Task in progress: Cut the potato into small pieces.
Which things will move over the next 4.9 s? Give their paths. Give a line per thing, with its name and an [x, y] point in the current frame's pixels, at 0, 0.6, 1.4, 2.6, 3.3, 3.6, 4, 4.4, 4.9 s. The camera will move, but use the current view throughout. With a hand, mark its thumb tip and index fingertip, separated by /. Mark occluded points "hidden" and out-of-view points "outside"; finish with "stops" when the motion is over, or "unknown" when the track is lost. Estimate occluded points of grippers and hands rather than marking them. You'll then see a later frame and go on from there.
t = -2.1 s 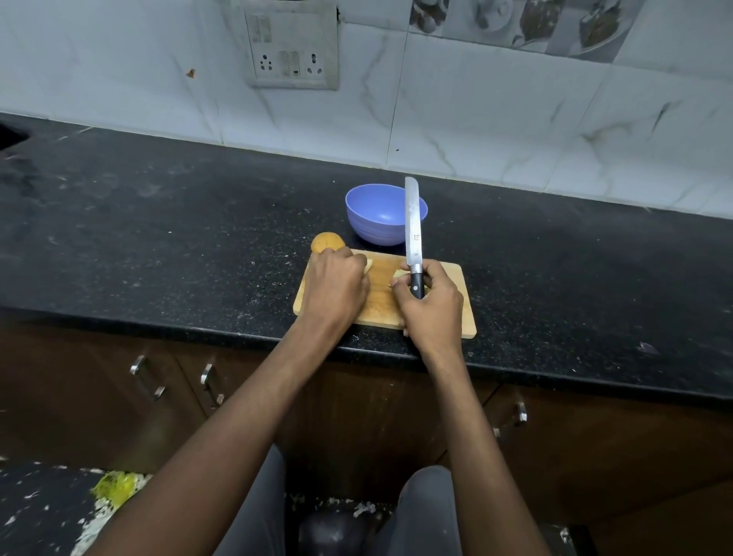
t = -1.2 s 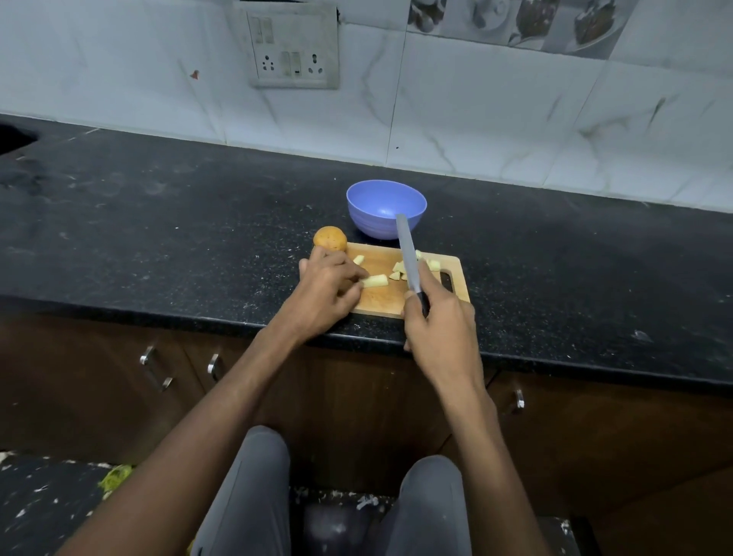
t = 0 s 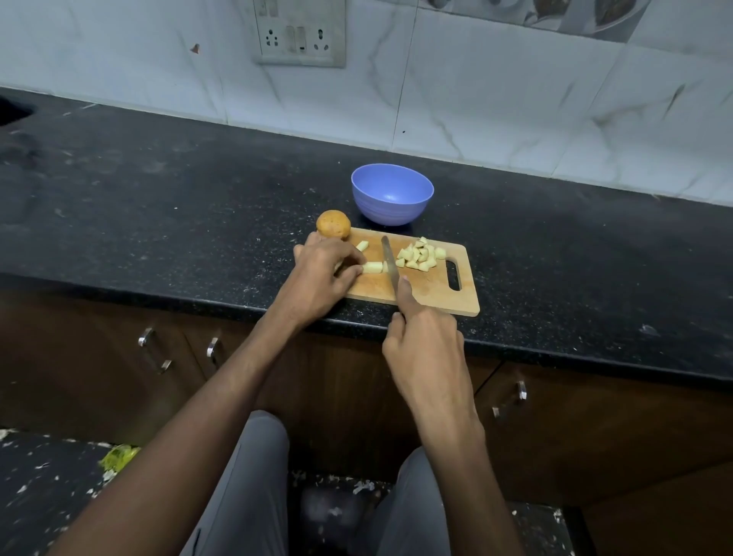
steel knife with black handle: [393, 273] [380, 284] [373, 284] [378, 233] [421, 216] [418, 215] [440, 212] [452, 214] [432, 210]
bunch of peeled potato strips: [373, 267] [372, 267] [366, 267] [374, 266] [391, 243] [403, 241] hidden hidden hidden
left hand: [360, 266]/[362, 260] [356, 265]/[363, 259] [358, 265]/[355, 242] [363, 263]/[370, 258] [386, 240]/[388, 237] [396, 235]/[400, 234] [389, 231]/[399, 225] [389, 238]/[405, 227] [336, 220]/[345, 210]
right hand: [399, 306]/[405, 262] [389, 323]/[394, 277] [378, 323]/[386, 277] [378, 268]/[390, 256] [416, 256]/[428, 245] [412, 260]/[423, 244] [422, 255]/[437, 237] [434, 254]/[444, 239] [423, 245]/[429, 238]

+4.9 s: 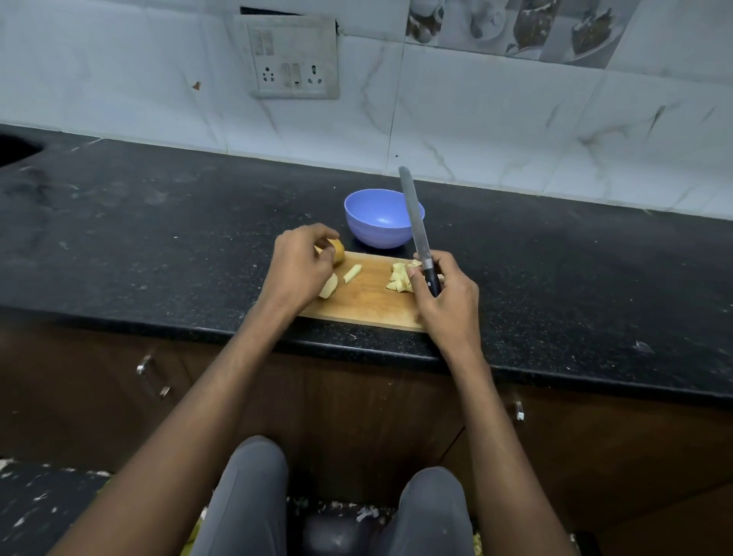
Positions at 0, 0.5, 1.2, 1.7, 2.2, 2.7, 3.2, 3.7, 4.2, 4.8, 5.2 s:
steel knife with black handle: [420, 235] [405, 246] [382, 306] [378, 309] [370, 302] [361, 305] [444, 252] stops
thin peeled potato strip: [352, 273] [359, 276] [363, 287] [363, 287] [362, 288] [363, 288] [371, 284] [374, 287] [381, 272] hidden hidden
left hand: [328, 247]/[337, 237] [352, 278]/[346, 276] [355, 287]/[354, 281] [353, 286]/[352, 282] [351, 288]/[348, 287] [351, 290]/[348, 290] [366, 279]/[361, 280] [366, 286]/[383, 281] [378, 284]/[385, 274] [402, 260]/[411, 248] [373, 244]/[379, 236]
right hand: [413, 268]/[419, 262] [405, 278]/[411, 271] [387, 327]/[391, 305] [385, 337]/[387, 321] [379, 328]/[381, 305] [363, 334]/[365, 325] [439, 275]/[430, 272] [438, 277]/[430, 281] stops

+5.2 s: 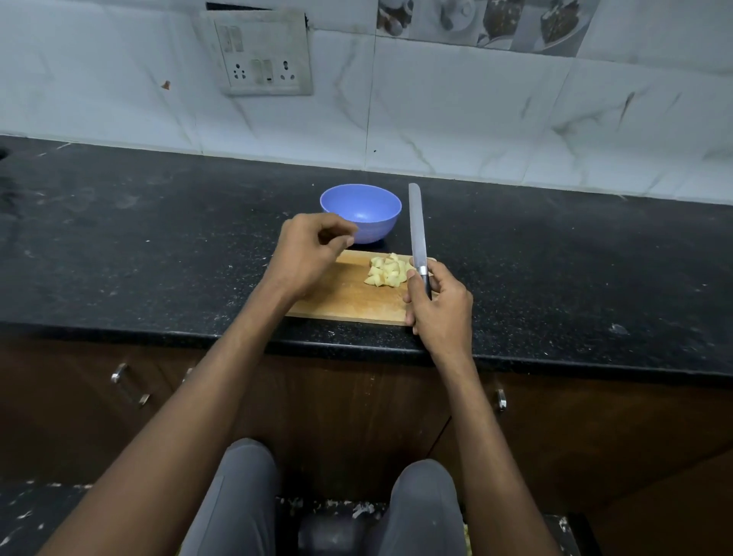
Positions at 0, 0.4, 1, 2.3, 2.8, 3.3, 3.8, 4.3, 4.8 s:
steel knife with black handle: [419, 244] [416, 244] [414, 246] [342, 288] [341, 287] [340, 286] [336, 273] [329, 287] [330, 289]
round peeled potato slice: hidden [299, 280] [332, 281] [339, 279] stops
left hand: [347, 239]/[354, 231] [308, 295]/[292, 279] [340, 299]/[323, 268] [335, 287]/[332, 272] [334, 286]/[332, 275] [333, 289]/[331, 274] [328, 286]/[329, 273] stops
right hand: [415, 270]/[411, 274] [413, 270]/[409, 275] [411, 270]/[408, 276] [344, 336]/[361, 286] [335, 335]/[357, 284] [332, 329]/[355, 283] [333, 309]/[351, 269] [329, 327]/[347, 283] [325, 335]/[346, 286]

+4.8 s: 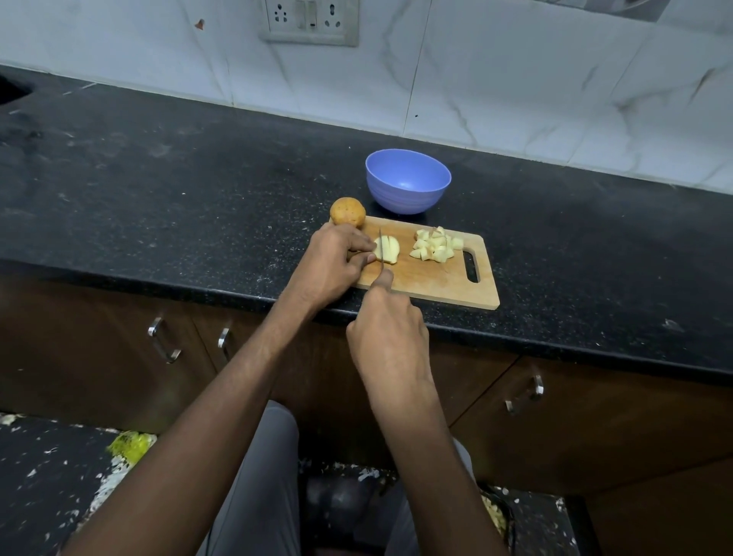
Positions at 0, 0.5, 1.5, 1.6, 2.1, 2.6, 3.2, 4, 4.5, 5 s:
steel knife with black handle: [381, 259] [409, 248] [379, 212] [382, 213] [394, 215] [423, 223] [407, 271] [402, 269] stops
left hand: [368, 254]/[374, 246] [372, 253]/[373, 232] [376, 257]/[384, 241] stops
right hand: [374, 306]/[398, 257] [399, 275]/[400, 267] [384, 257]/[384, 232] [386, 257]/[386, 233] [393, 255]/[400, 233] [421, 253]/[422, 252] [411, 303]/[423, 266] [406, 303]/[411, 276] [404, 305]/[409, 276] [399, 314]/[415, 273]

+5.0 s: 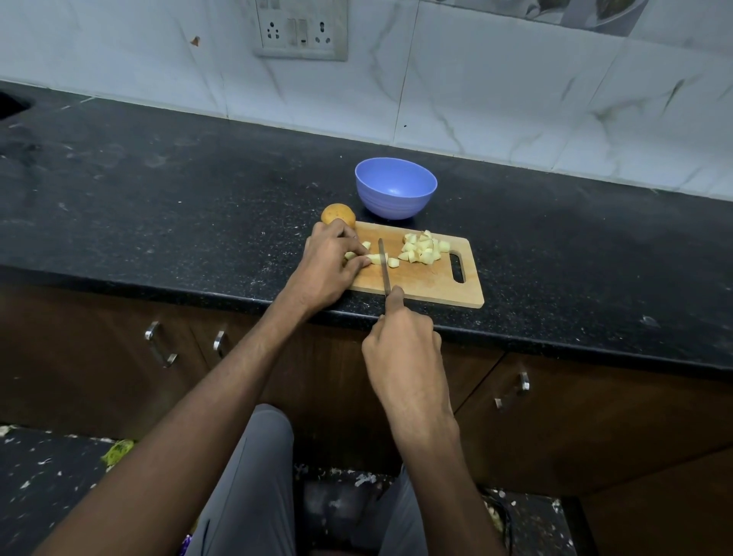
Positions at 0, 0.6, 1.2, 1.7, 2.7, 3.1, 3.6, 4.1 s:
steel knife with black handle: [385, 272] [385, 269] [381, 272] [415, 238] [441, 211] [436, 212] stops
round peeled potato slice: [378, 259] [378, 259] [379, 259] [384, 259] [401, 256] [403, 256] [407, 257] hidden
left hand: [367, 258]/[365, 252] [368, 258]/[366, 251] [368, 260]/[368, 254] [368, 259]/[366, 254] [392, 238]/[385, 236] [383, 234]/[385, 228] [399, 246]/[393, 236] [367, 256]/[352, 244]
right hand: [386, 312]/[402, 273] [383, 306]/[402, 267] [382, 311]/[391, 289] [410, 269]/[415, 266] [421, 252]/[430, 240] [416, 255]/[426, 242] stops

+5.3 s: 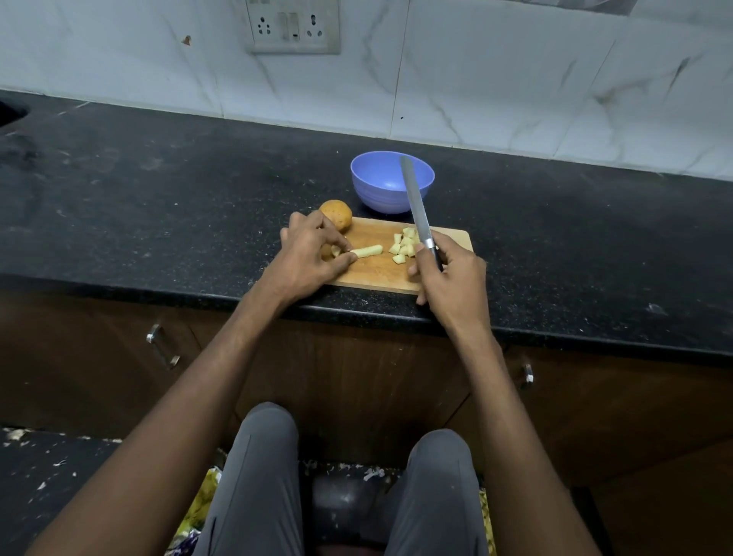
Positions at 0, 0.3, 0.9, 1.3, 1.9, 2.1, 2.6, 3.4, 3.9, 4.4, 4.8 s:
steel knife with black handle: [421, 221] [391, 253] [379, 263] [376, 265] [375, 261] [378, 253] [365, 266] [443, 201] [452, 205] stops
long peeled potato strip: [366, 251] [366, 251] [365, 251] [365, 252] [364, 252] [362, 251] [363, 251] [371, 251] [383, 250] [383, 241] [404, 234]
left hand: [357, 255]/[353, 248] [354, 253]/[350, 247] [352, 252]/[350, 245] [353, 252]/[349, 245] [351, 252]/[348, 247] [353, 253]/[349, 246] [352, 252]/[351, 246] [365, 256]/[357, 249] [378, 246]/[385, 234] [384, 246]/[379, 240] [399, 237]/[398, 232]
right hand: [427, 244]/[416, 246] [393, 283]/[404, 242] [383, 303]/[397, 259] [381, 309]/[396, 260] [376, 298]/[389, 263] [378, 288]/[393, 247] [376, 308]/[384, 262] [438, 222]/[430, 222] [451, 223]/[441, 216] stops

